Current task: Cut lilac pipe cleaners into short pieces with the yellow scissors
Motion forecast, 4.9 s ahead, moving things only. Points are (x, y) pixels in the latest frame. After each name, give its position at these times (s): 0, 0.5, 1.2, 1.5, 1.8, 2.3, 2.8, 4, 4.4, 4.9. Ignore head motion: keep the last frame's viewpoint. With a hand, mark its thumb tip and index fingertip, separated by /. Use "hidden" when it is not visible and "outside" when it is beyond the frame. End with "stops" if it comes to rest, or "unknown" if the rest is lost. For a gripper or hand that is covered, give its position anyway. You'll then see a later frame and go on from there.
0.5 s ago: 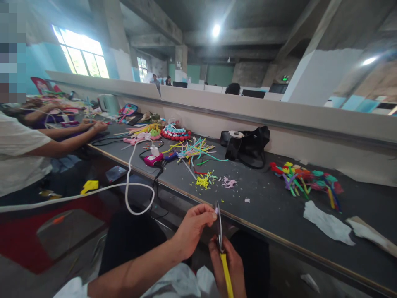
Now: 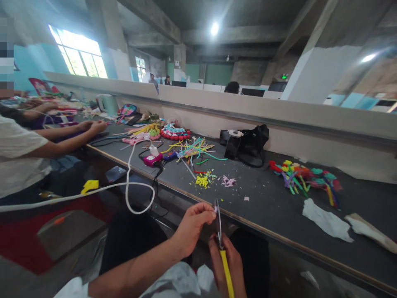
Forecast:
yellow and red handled scissors: (222, 251) (236, 239) (243, 230) (238, 232) (223, 254) (224, 251) (224, 252) (242, 238) (243, 234) (248, 229)
short lilac pipe cleaner piece: (215, 209) (217, 215) (221, 229) (218, 218) (217, 210) (221, 215) (221, 215) hidden hidden (224, 229)
left hand: (216, 215)/(214, 218) (215, 220)/(213, 224) (221, 229)/(218, 231) (218, 222)/(215, 224) (217, 216)/(214, 219) (223, 218)/(218, 223) (223, 218)/(218, 223) (220, 233)/(219, 237) (217, 234)/(218, 239) (221, 229)/(221, 233)
right hand: (213, 238)/(210, 245) (221, 229)/(225, 223) (227, 223)/(230, 215) (223, 226)/(225, 219) (212, 243)/(212, 237) (213, 239)/(211, 234) (215, 239)/(213, 240) (227, 230)/(231, 223) (226, 225)/(232, 219) (230, 222)/(235, 214)

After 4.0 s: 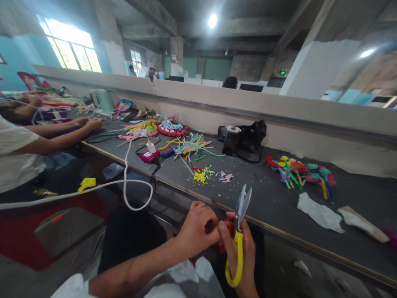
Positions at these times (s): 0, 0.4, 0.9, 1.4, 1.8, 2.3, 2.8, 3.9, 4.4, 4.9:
yellow and red handled scissors: (238, 232) (239, 228) (244, 223) (225, 246) (222, 245) (234, 240) (240, 223) (218, 248) stops
short lilac pipe cleaner piece: hidden hidden (220, 223) (212, 203) (212, 203) (214, 205) hidden (212, 201) stops
left hand: (217, 227)/(216, 231) (213, 228)/(215, 233) (217, 223)/(218, 227) (211, 208)/(209, 212) (213, 207)/(209, 211) (212, 209)/(210, 213) (216, 222)/(217, 227) (212, 206)/(210, 211) stops
right hand: (223, 224)/(227, 217) (222, 220)/(228, 214) (226, 216)/(231, 208) (221, 235)/(225, 226) (223, 240)/(224, 228) (221, 231)/(224, 224) (223, 216)/(228, 208) (208, 238)/(209, 234) stops

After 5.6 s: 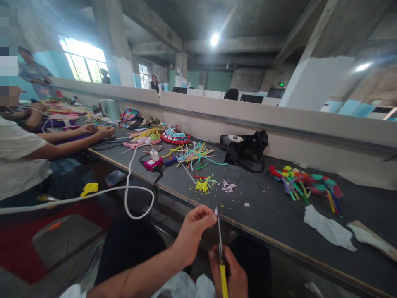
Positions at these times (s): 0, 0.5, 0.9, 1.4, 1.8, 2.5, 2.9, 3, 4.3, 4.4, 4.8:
yellow and red handled scissors: (221, 261) (242, 249) (244, 239) (244, 238) (244, 237) (220, 263) (221, 262) (221, 262) (251, 285) stops
short lilac pipe cleaner piece: (216, 213) (220, 234) (220, 235) (221, 237) (220, 235) (216, 213) (217, 213) (217, 213) hidden hidden hidden
left hand: (217, 219)/(213, 222) (213, 236)/(214, 240) (220, 239)/(217, 246) (218, 235)/(218, 239) (217, 238)/(220, 239) (216, 218)/(215, 222) (218, 217)/(216, 221) (218, 217)/(217, 222) (230, 187)/(230, 189) (239, 195)/(238, 195) (246, 206)/(247, 206)
right hand: (211, 252)/(212, 254) (224, 242)/(230, 233) (226, 230)/(232, 224) unknown

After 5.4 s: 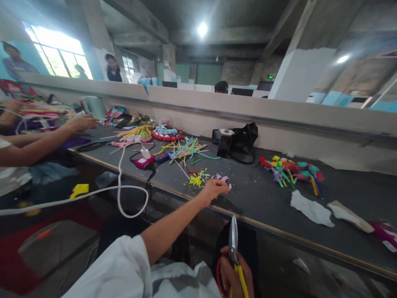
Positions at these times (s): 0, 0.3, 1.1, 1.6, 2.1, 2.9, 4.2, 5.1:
yellow and red handled scissors: (236, 262) (248, 218) (258, 198) (254, 212) (240, 221) (222, 257) stops
short lilac pipe cleaner piece: (230, 187) (227, 192) (225, 197) (223, 209) (218, 221) (213, 208) stops
left hand: (230, 188)/(229, 192) (227, 194)/(225, 197) (225, 200)/(224, 202) (223, 213)/(222, 215) (221, 223)/(217, 223) (216, 215)/(212, 216) stops
right hand: (225, 256)/(223, 252) (236, 213)/(239, 206) (245, 192)/(252, 189) (238, 205)/(244, 199) (225, 215)/(230, 209) (210, 248)/(211, 247) (209, 249)/(210, 249) (211, 249)/(209, 250)

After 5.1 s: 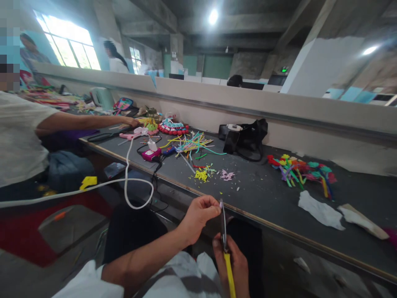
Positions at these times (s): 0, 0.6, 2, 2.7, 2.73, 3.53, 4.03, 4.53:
yellow and red handled scissors: (226, 252) (226, 251) (240, 238) (249, 227) (250, 227) (247, 229) (223, 247) (224, 248)
short lilac pipe cleaner piece: (221, 204) (221, 203) (220, 210) (225, 224) (225, 224) (221, 211) (220, 202) (220, 202)
left hand: (222, 211)/(219, 212) (223, 210)/(219, 211) (216, 215)/(216, 216) (222, 226)/(221, 228) (222, 225)/(222, 228) (220, 217)/(219, 217) (222, 205)/(217, 210) (221, 206)/(218, 210)
right hand: (216, 241)/(214, 242) (217, 240)/(214, 242) (226, 230)/(228, 224) (231, 218)/(236, 212) (231, 218)/(237, 211) (230, 217)/(234, 210) (213, 235)/(214, 234) (214, 234)/(214, 236)

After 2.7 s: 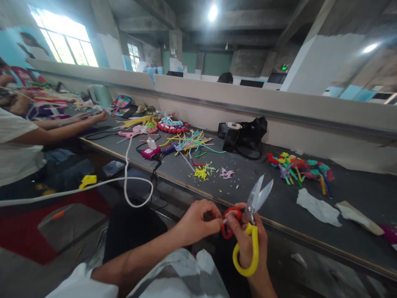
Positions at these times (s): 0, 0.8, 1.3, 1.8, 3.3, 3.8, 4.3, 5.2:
yellow and red handled scissors: (249, 224) (246, 226) (223, 244) (223, 245) (225, 240) (226, 240) (226, 240) (235, 238)
short lilac pipe cleaner piece: (225, 221) (220, 208) (219, 200) (220, 200) (222, 204) (222, 205) (222, 205) (222, 211)
left hand: (221, 222)/(221, 225) (220, 214)/(218, 215) (221, 203)/(216, 208) (221, 204)/(217, 208) (223, 208)/(219, 212) (224, 210)/(220, 214) (224, 209)/(219, 213) (221, 217)/(219, 218)
right hand: (230, 215)/(236, 209) (229, 215)/(233, 208) (212, 233)/(213, 231) (214, 232)/(213, 233) (213, 229)/(212, 227) stops

